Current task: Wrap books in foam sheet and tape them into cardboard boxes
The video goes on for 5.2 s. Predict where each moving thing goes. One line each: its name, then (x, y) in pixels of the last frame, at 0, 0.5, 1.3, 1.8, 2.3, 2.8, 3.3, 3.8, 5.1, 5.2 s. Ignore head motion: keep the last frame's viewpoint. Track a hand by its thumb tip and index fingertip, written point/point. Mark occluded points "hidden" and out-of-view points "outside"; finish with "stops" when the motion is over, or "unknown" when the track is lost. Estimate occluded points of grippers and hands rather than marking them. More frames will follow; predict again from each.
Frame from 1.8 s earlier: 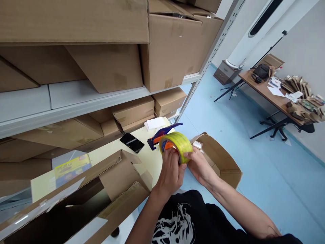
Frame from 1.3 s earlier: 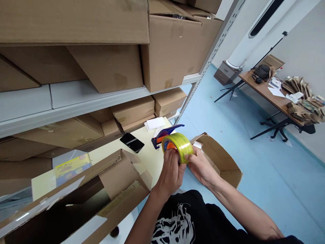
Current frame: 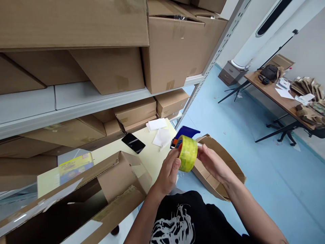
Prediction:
yellowish packing tape roll: (186, 153) (184, 147) (183, 141) (181, 144) (181, 143) (180, 142) (181, 144) (180, 147) (178, 142) (179, 141)
orange and blue tape dispenser: (185, 135) (180, 129) (192, 129) (190, 131) (188, 131) (188, 129) (187, 131) (186, 133) (183, 128) (184, 127)
left hand: (178, 157)/(188, 154) (181, 155)/(184, 149) (173, 154)/(178, 147) (171, 150)/(174, 152) (170, 150)/(173, 149) (168, 152)/(171, 147) (173, 157)/(178, 151) (174, 158)/(179, 155) (173, 155)/(176, 150) (174, 156)/(177, 153)
right hand: (199, 145)/(191, 152) (195, 144)/(187, 147) (184, 149)/(183, 147) (181, 150)/(180, 147) (181, 150)/(179, 150) (182, 148)/(180, 145) (183, 150)/(180, 151) (183, 152)/(180, 152) (180, 146)/(176, 145) (182, 145)/(178, 142)

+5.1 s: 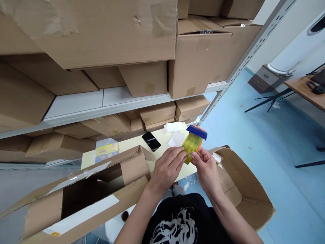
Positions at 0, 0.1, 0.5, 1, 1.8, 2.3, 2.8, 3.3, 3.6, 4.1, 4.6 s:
yellowish packing tape roll: (191, 146) (193, 146) (193, 144) (189, 143) (191, 142) (192, 142) (189, 145) (193, 144) (188, 145) (186, 148) (184, 148)
orange and blue tape dispenser: (198, 134) (199, 133) (199, 131) (195, 131) (198, 129) (199, 129) (197, 132) (202, 130) (196, 131) (188, 132) (185, 132)
strip of clear tape: hidden hidden hidden hidden hidden hidden hidden hidden hidden (188, 163) (177, 153)
left hand: (184, 158)/(188, 154) (185, 159)/(189, 157) (183, 156)/(191, 147) (180, 150)/(183, 148) (179, 154)/(183, 147) (179, 150)/(183, 149) (180, 156)/(183, 159) (183, 160)/(187, 153) (181, 157)/(186, 153) (186, 175)/(192, 174) (179, 167)/(182, 173)
right hand: (192, 151)/(189, 149) (194, 150)/(191, 147) (193, 149)/(190, 145) (189, 148)/(186, 146) (194, 144)/(190, 143) (195, 145)/(190, 144) (195, 145)/(190, 146) (200, 141)/(193, 141) (197, 141)/(190, 143) (196, 136)/(191, 138) (191, 134)/(187, 135)

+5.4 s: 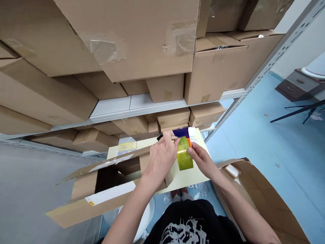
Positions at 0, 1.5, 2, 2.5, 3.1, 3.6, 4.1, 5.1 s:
yellowish packing tape roll: (184, 153) (182, 166) (178, 168) (140, 195) (138, 198) (138, 198) (136, 200) (139, 188)
orange and blue tape dispenser: (182, 134) (170, 152) (166, 152) (142, 174) (138, 177) (137, 177) (136, 179) (128, 172)
strip of clear tape: (175, 138) (111, 192) (142, 177) (115, 191) (114, 193) hidden hidden outside
left hand: (176, 140)/(173, 138) (109, 194)/(95, 194) (129, 187)/(112, 180) (114, 197)/(113, 188) (117, 196)/(103, 193) (115, 197)/(112, 198) (112, 200)/(110, 195) outside
right hand: (184, 151)/(183, 151) (179, 162)/(183, 163) (177, 164)/(180, 164) (134, 207)/(147, 200) (132, 209)/(147, 204) (132, 207)/(150, 201) (129, 209)/(148, 203) (133, 192)/(149, 186)

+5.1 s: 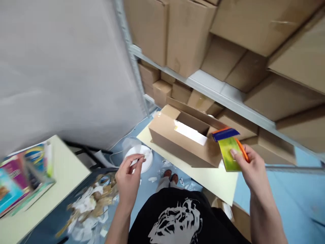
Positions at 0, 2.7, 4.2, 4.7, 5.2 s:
yellowish packing tape roll: (230, 153) hidden (255, 156) (262, 161) (278, 162)
orange and blue tape dispenser: (229, 136) hidden (260, 142) (271, 146) (294, 156)
left hand: (142, 158)/(142, 157) (160, 118)/(159, 117) unknown

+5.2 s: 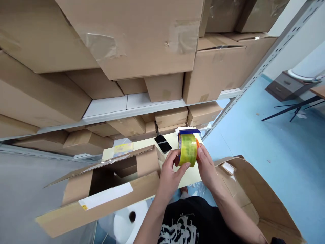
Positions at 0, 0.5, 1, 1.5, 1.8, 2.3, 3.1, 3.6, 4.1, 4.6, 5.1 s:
yellowish packing tape roll: (187, 150) (185, 148) (182, 150) (177, 153) (178, 152) (177, 153) (177, 153) (179, 152) stops
orange and blue tape dispenser: (192, 135) (190, 134) (188, 137) (183, 138) (184, 138) (185, 140) (186, 140) (189, 140) stops
left hand: (188, 160)/(184, 153) (185, 150)/(184, 149) (184, 156)/(181, 152) (179, 152)/(177, 148) (182, 154)/(179, 149) (178, 158)/(178, 151) (178, 155)/(178, 154) (180, 156)/(180, 152) (185, 155)/(183, 150) (180, 154)/(181, 150) (182, 159)/(181, 155)
right hand: (198, 149)/(189, 147) (189, 155)/(187, 149) (189, 156)/(187, 150) (184, 162)/(181, 151) (186, 157)/(182, 149) (185, 157)/(182, 150) (179, 165)/(182, 156) (182, 165)/(185, 157) (182, 164)/(185, 153) (181, 166)/(184, 158) (183, 164)/(186, 157)

